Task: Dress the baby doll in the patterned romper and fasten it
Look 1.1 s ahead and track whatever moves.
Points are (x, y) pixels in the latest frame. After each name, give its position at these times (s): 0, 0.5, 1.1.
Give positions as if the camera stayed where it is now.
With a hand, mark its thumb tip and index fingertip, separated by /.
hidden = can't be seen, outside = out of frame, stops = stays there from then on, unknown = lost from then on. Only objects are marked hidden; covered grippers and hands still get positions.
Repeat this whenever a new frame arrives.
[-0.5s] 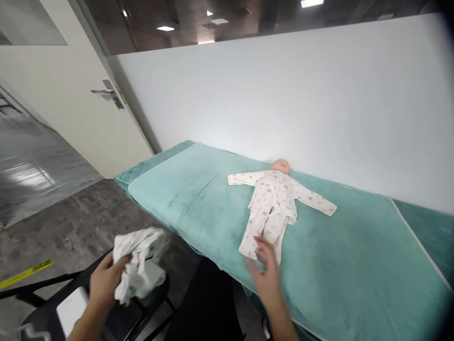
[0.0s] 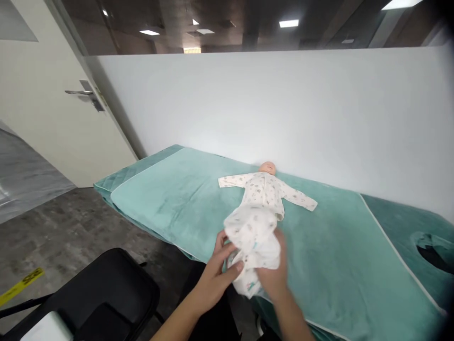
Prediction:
white patterned romper: (251, 246) (282, 236) (313, 225)
left hand: (240, 263)/(242, 244) (238, 277)/(246, 274) (250, 187)/(254, 182)

